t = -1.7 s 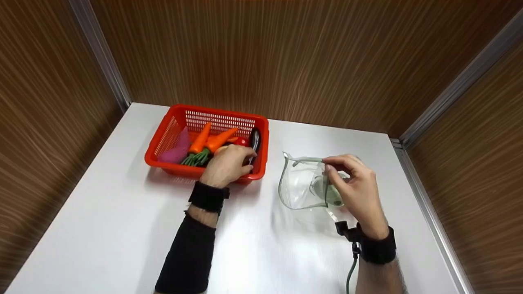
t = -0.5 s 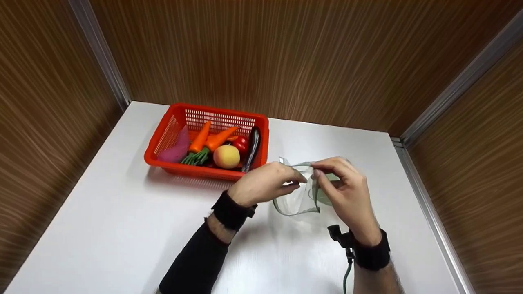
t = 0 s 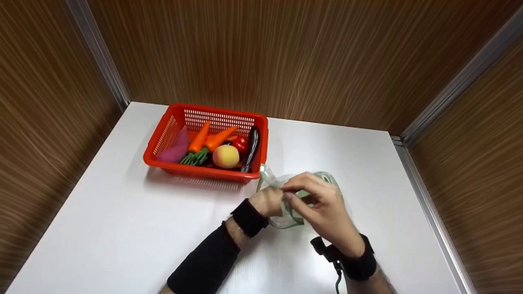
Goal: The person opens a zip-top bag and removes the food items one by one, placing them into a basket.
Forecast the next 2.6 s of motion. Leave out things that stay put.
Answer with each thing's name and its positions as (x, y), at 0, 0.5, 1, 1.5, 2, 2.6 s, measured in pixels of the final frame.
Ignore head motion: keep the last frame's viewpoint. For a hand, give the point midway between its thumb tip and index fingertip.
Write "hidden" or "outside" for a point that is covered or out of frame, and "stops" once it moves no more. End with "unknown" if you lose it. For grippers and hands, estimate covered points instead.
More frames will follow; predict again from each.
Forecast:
clear zip-top bag with green print: (296, 201) (306, 206) (306, 206) (304, 208) (311, 195) hidden
left hand: (298, 201) (322, 202) (325, 204) unknown
right hand: (289, 190) (322, 163) (331, 185) (328, 186) (343, 172) unknown

